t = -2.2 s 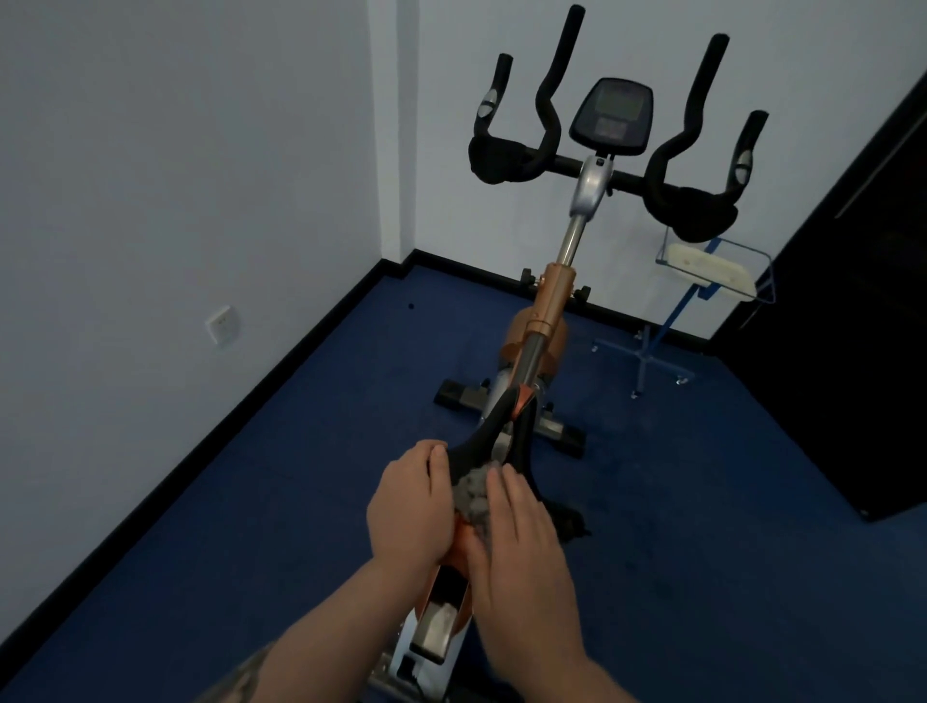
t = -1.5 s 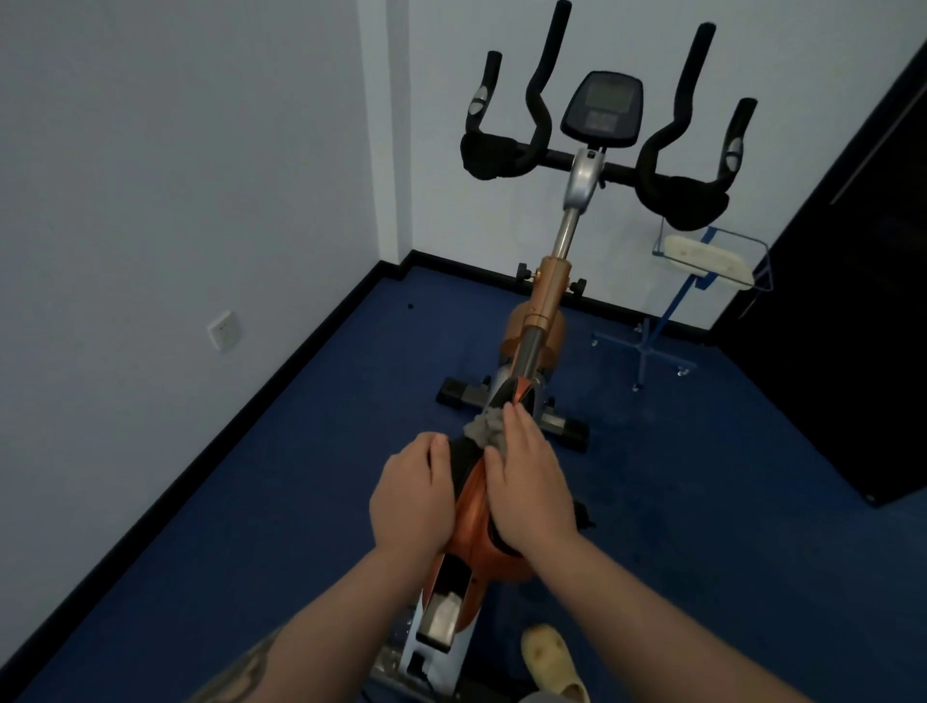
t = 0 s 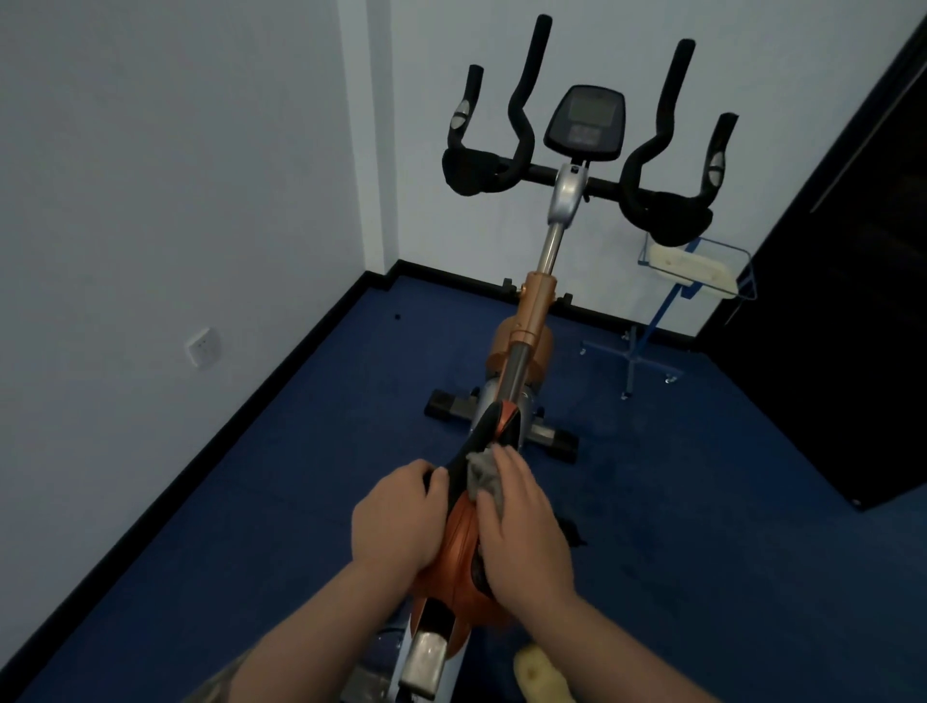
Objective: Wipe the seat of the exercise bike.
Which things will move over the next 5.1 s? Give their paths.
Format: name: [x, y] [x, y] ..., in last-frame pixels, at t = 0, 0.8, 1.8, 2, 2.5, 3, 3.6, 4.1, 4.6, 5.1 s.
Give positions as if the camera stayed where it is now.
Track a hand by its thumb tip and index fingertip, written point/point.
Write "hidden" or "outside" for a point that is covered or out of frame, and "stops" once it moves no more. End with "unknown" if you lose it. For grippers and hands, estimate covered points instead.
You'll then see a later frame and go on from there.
grey cloth: [484, 475] [510, 490] [490, 390] [449, 449] [448, 453] [462, 435] [482, 415] [434, 490] [375, 530] [381, 522]
left hand: [438, 458]/[443, 482] [439, 459]/[443, 480] [439, 460]/[443, 471] [426, 463]/[434, 470] [386, 483]/[400, 496] [379, 509]/[369, 502] [422, 517]/[365, 519] [464, 553]/[394, 565] [481, 558]/[398, 587] [488, 555]/[423, 573]
right hand: [483, 482]/[496, 433] [491, 499]/[524, 462] [480, 382]/[473, 397] [450, 431]/[446, 449] [471, 454]/[446, 454] [472, 428]/[465, 437] [478, 392]/[475, 413] [414, 481]/[387, 485] [375, 527]/[352, 551] [372, 528]/[357, 541]

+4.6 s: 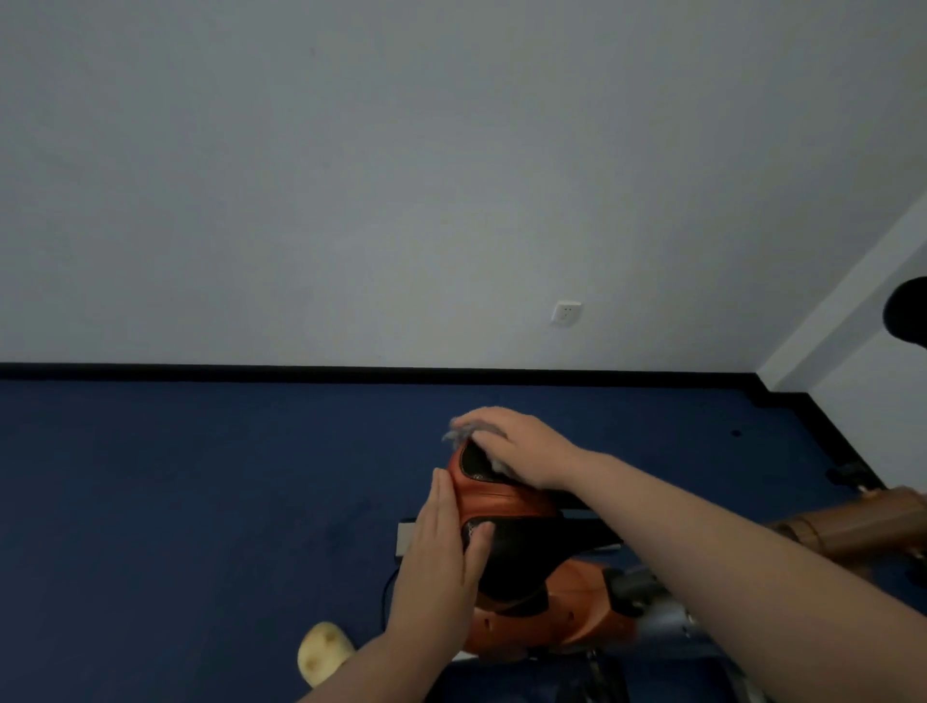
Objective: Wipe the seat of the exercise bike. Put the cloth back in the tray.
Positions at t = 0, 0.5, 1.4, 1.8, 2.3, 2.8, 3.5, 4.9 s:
grey cloth: [475, 436] [481, 435] [562, 451] [608, 469] [534, 522] [528, 627] outside hidden
left hand: [487, 516]/[440, 457] [491, 520]/[449, 458] [501, 547]/[524, 432] [481, 462]/[522, 438] [480, 458]/[518, 442] [475, 564]/[545, 542] outside unknown
right hand: [476, 434]/[455, 429] [472, 428]/[462, 427] [554, 462]/[549, 457] [587, 480]/[594, 452] [539, 517]/[582, 501] [605, 628]/[568, 577] outside unknown

